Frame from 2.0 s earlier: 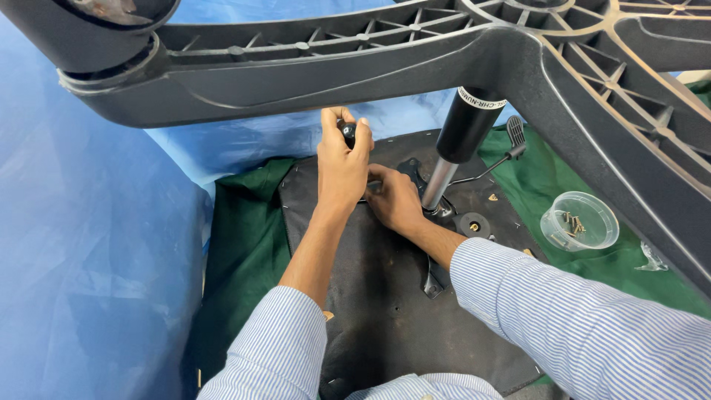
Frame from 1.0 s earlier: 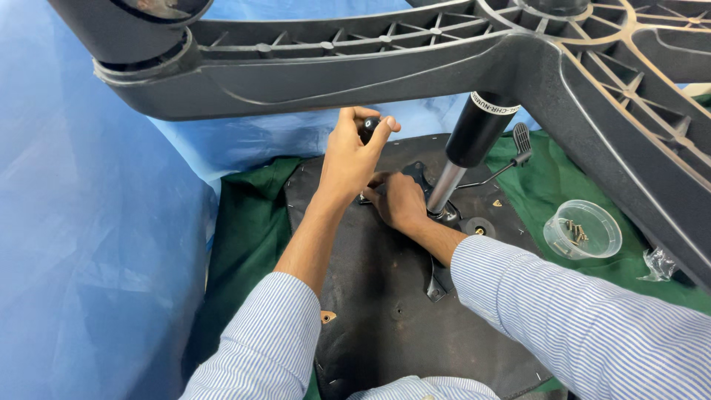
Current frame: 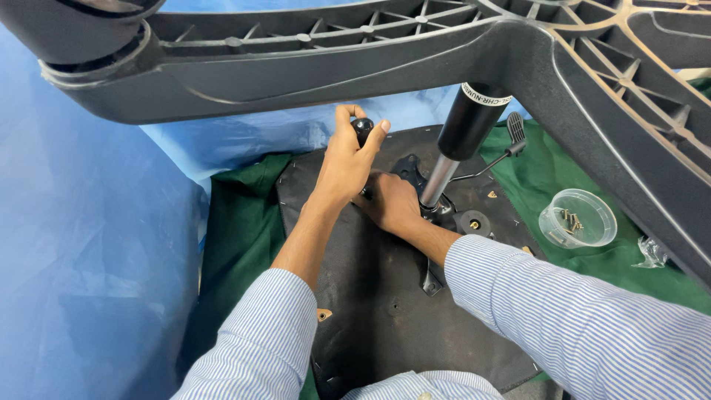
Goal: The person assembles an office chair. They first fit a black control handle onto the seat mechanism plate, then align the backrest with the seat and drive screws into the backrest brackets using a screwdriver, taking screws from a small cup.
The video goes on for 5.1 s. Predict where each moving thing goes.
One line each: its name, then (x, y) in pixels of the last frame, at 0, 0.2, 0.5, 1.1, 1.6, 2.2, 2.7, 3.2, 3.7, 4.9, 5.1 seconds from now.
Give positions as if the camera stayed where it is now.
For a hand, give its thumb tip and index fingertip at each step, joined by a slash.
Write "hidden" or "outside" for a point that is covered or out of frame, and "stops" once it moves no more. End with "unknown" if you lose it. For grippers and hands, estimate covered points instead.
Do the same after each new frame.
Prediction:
black-handled screwdriver: (362, 136) (353, 139) (325, 182) (352, 260) (373, 286) (444, 317) (520, 270) (579, 249) (569, 252) (571, 248) (564, 251)
chair star base with gas lift and mechanism: (475, 109) (475, 109) (475, 109) (475, 109) (475, 109) (475, 109) (475, 109) (475, 109) (442, 118) (431, 138) (431, 138)
small metal screw: hidden hidden hidden (370, 206) (400, 258) (519, 237) (616, 220) hidden hidden hidden hidden
left hand: (386, 121)/(365, 120) (373, 127)/(362, 127) (302, 132)/(305, 136) (338, 225)/(327, 214) (374, 239)/(356, 226) (432, 246)/(422, 247) (498, 241)/(487, 226) (566, 218)/(546, 205) (491, 223)/(442, 221) (493, 298)/(491, 289) (495, 294)/(496, 290)
right hand: (353, 197)/(365, 185) (356, 202)/(365, 189) (359, 206)/(358, 197) (375, 214)/(370, 208) (405, 260)/(397, 252) (498, 268)/(482, 252) (616, 224)/(613, 218) (560, 267)/(553, 280) (555, 277)/(580, 287) (579, 264)/(585, 296) (573, 269)/(570, 296)

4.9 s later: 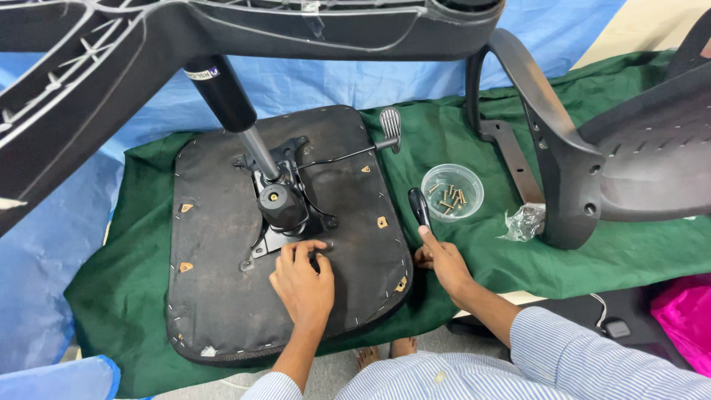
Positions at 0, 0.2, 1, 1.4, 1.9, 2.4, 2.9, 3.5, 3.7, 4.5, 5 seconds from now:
black-handled screwdriver: (421, 212) (418, 215) (538, 178) (610, 165) (613, 153) (599, 158) (604, 166) (595, 157) (594, 157) (583, 158) (581, 158)
black chair backrest with armrests: (633, 139) (633, 139) (633, 139) (633, 139) outside outside outside outside outside outside outside
left hand: (320, 255)/(319, 246) (323, 251)/(326, 247) (451, 183)/(444, 166) (552, 163)/(516, 139) (600, 219)/(529, 176) (587, 214)/(524, 188) (568, 213)/(511, 181) (566, 214)/(509, 188) (567, 214)/(509, 188) (572, 212)/(515, 186) (573, 213)/(514, 187)
right hand: (425, 227)/(430, 258) (422, 232)/(419, 257) (511, 172)/(513, 197) (576, 169)/(597, 183) (576, 161)/(606, 174) (567, 169)/(601, 187) (583, 166)/(582, 180) (580, 159)/(579, 185) (579, 159)/(579, 184) (574, 156)/(578, 177) (573, 159)/(579, 181)

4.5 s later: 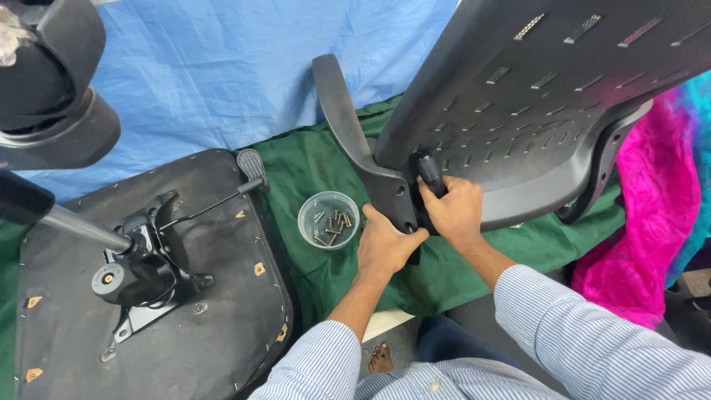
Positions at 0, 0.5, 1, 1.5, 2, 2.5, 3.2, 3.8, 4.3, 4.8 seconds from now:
black-handled screwdriver: (431, 178) (429, 178) (425, 182) (430, 183) (465, 189) (503, 199) (513, 203) (563, 226) (622, 233) (626, 221)
black chair backrest with armrests: (528, 100) (525, 98) (521, 103) (519, 101) (522, 92) (514, 102) (477, 114) (494, 107) (506, 109) (510, 102)
left hand: (427, 234)/(378, 213) (427, 235)/(377, 214) (424, 236)/(375, 211) (425, 235)/(375, 207) (424, 231)/(385, 212) (423, 230)/(366, 205) (401, 236)/(347, 211) (491, 233)/(486, 224) (495, 228)/(492, 218) (546, 205)/(546, 198)
right hand: (421, 178)/(432, 196) (420, 181)/(433, 200) (422, 190)/(432, 197) (418, 188)/(430, 206) (459, 176)/(448, 202) (514, 182)/(505, 188) (555, 194)/(532, 193) (587, 232)/(570, 236) (637, 237)/(609, 237) (642, 222)/(610, 225)

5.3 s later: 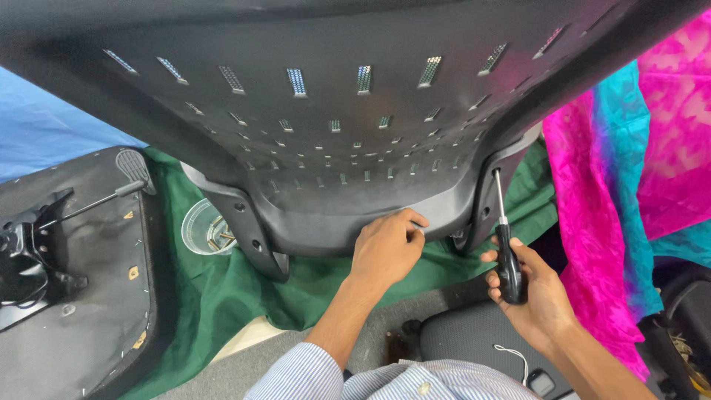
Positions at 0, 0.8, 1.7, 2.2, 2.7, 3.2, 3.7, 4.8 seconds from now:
black-handled screwdriver: (504, 240) (511, 239) (508, 239) (491, 238) (485, 236) (482, 235) (486, 237) (489, 238)
left hand: (417, 233)/(421, 226) (417, 242)/(422, 235) (504, 245)/(500, 267) (502, 252)/(504, 274) (498, 252)/(499, 276) (491, 253)/(492, 276) (497, 259)/(495, 284) (501, 253)/(500, 283)
right hand: (517, 242)/(494, 244) (525, 232)/(513, 245) (514, 225)/(512, 238) (498, 223)/(501, 246) (516, 193)/(515, 199) (537, 157)/(564, 148) (492, 132)/(524, 101) (486, 141)/(526, 116)

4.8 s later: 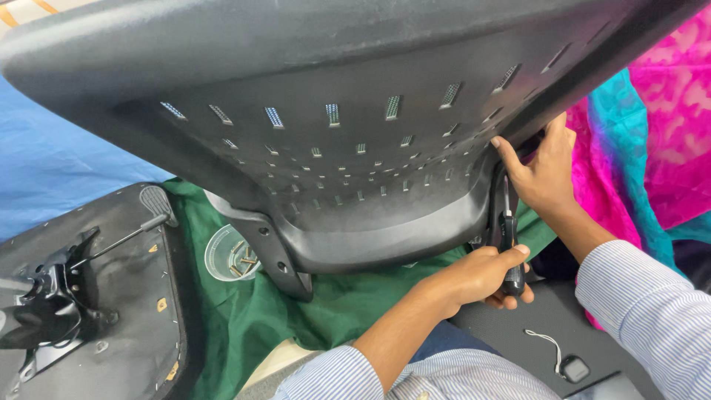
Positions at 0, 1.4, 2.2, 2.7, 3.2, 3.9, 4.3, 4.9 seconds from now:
black-handled screwdriver: (509, 233) (506, 229) (503, 232) (509, 226) (523, 221) (532, 220) (530, 221) (520, 217)
black chair backrest with armrests: (350, 133) (352, 141) (362, 135) (370, 125) (385, 121) (386, 124) (381, 127) (390, 124)
left hand: (523, 247)/(525, 277) (519, 245)/(519, 269) (516, 243)/(518, 268) (533, 239)/(524, 264) (545, 244)/(515, 256) (561, 255)/(530, 254) (565, 257)/(543, 246) (530, 237)/(492, 241)
right hand: (495, 140)/(532, 113) (493, 137)/(523, 108) (497, 146)/(522, 111) (514, 159)/(532, 108) (528, 161)/(540, 110) (523, 170)/(530, 100) (516, 169)/(532, 108) (533, 156)/(533, 95)

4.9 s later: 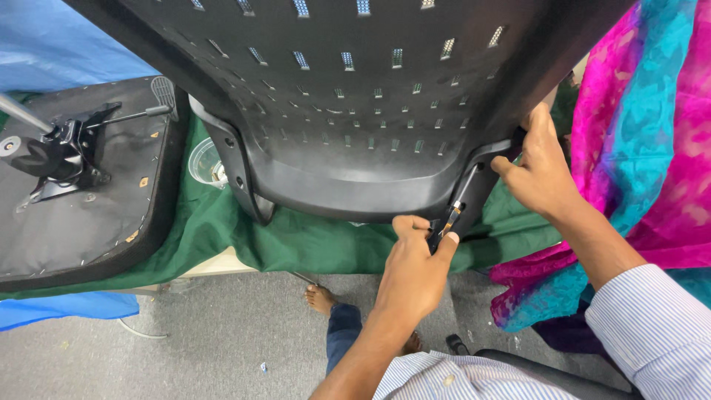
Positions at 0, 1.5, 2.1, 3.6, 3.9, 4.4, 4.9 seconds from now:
black-handled screwdriver: (453, 214) (454, 202) (454, 225) (459, 229) (458, 221) (464, 233) (455, 227)
left hand: (451, 235)/(422, 230) (438, 254)/(427, 216) (454, 218)/(456, 224) (464, 232)/(461, 252) (464, 230)/(458, 251) (459, 223)/(474, 241) (465, 239)/(451, 249)
right hand: (496, 163)/(515, 98) (478, 174)/(503, 104) (478, 172)/(521, 109) (490, 173)/(522, 116) (489, 174)/(513, 116) stops

